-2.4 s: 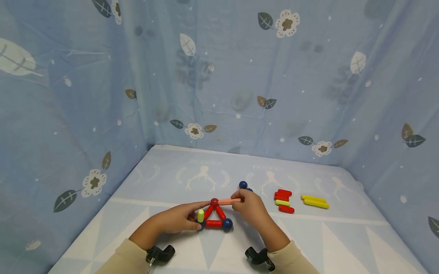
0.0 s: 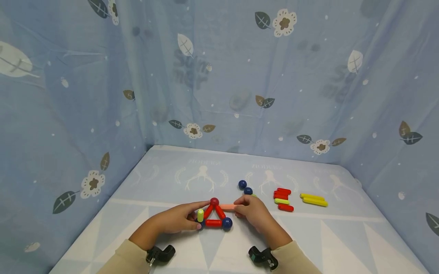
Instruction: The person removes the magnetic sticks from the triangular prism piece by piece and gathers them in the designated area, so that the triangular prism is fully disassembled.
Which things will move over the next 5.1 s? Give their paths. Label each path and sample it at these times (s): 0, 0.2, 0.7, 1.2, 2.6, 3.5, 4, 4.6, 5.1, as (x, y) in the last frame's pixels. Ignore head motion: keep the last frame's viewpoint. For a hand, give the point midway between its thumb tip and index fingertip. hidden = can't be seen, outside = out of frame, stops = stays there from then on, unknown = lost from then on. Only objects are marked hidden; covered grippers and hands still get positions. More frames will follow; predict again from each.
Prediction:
long peach magnetic stick: (231, 207) (232, 206) (244, 201) (259, 196) (312, 197) (317, 205) stops
right hand: (231, 207) (233, 206) (245, 201) (259, 197) (313, 198) (324, 205) (326, 206) (283, 195) (230, 204)

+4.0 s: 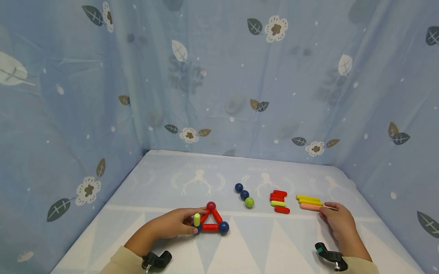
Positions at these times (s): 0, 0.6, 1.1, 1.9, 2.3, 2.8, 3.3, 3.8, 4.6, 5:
short lime magnetic stick: (197, 220) (197, 220) (197, 220) (200, 222) (206, 222) (206, 221) (208, 216) (223, 207) (265, 200) (278, 203)
right hand: (322, 207) (279, 197) (226, 208) (194, 227) (201, 225) (203, 223) (206, 216) (222, 206) (267, 198) (282, 202)

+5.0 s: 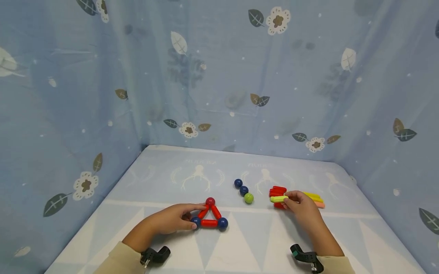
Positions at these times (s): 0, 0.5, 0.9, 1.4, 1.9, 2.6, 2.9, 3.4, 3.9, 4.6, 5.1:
short lime magnetic stick: (278, 199) (282, 205) (281, 208) stops
blue magnetic ball: (222, 223) (222, 223) (222, 223) (222, 223) (222, 223) (223, 224) (222, 222) (223, 220) (225, 221) (228, 215) (229, 213)
right hand: (282, 198) (285, 204) (285, 209) (285, 204) (248, 219) (213, 229) (214, 226) (215, 227) (216, 229) (219, 220) (222, 218)

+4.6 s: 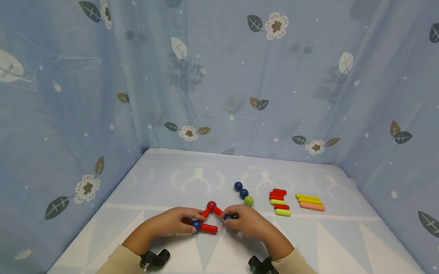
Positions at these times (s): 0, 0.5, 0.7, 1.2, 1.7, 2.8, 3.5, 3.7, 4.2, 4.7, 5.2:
blue magnetic ball: (228, 218) (230, 216) (234, 205) (249, 183) (248, 186) stops
short red magnetic stick: (219, 212) (219, 212) (219, 212) (219, 212) (219, 212) (219, 212) (219, 212) (215, 213) (216, 209) (216, 203) (214, 207)
right hand: (220, 223) (222, 220) (227, 208) (245, 181) (246, 184) (248, 184) (209, 211) (207, 216) (214, 212) (215, 205) (214, 209)

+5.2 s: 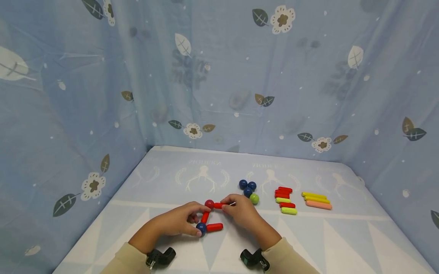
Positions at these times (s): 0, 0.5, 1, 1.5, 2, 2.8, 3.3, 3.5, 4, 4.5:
short red magnetic stick: (219, 205) (220, 210) (238, 195) (277, 179) (284, 184) stops
right hand: (219, 207) (219, 210) (238, 195) (278, 180) (288, 184) (284, 184) (258, 181) (241, 194) (218, 224) (215, 232)

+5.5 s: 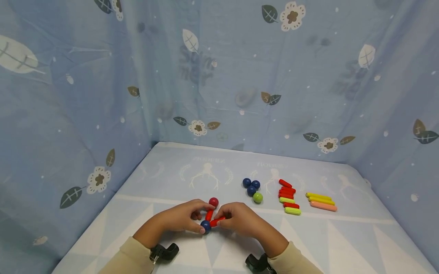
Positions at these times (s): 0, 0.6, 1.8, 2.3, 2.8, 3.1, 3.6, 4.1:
short red magnetic stick: (217, 221) (220, 225) (274, 209) (288, 211) (292, 215) (292, 216) (295, 218) (295, 218)
right hand: (215, 226) (216, 228) (272, 210) (289, 212) (294, 216) (294, 218) (290, 210) (251, 212)

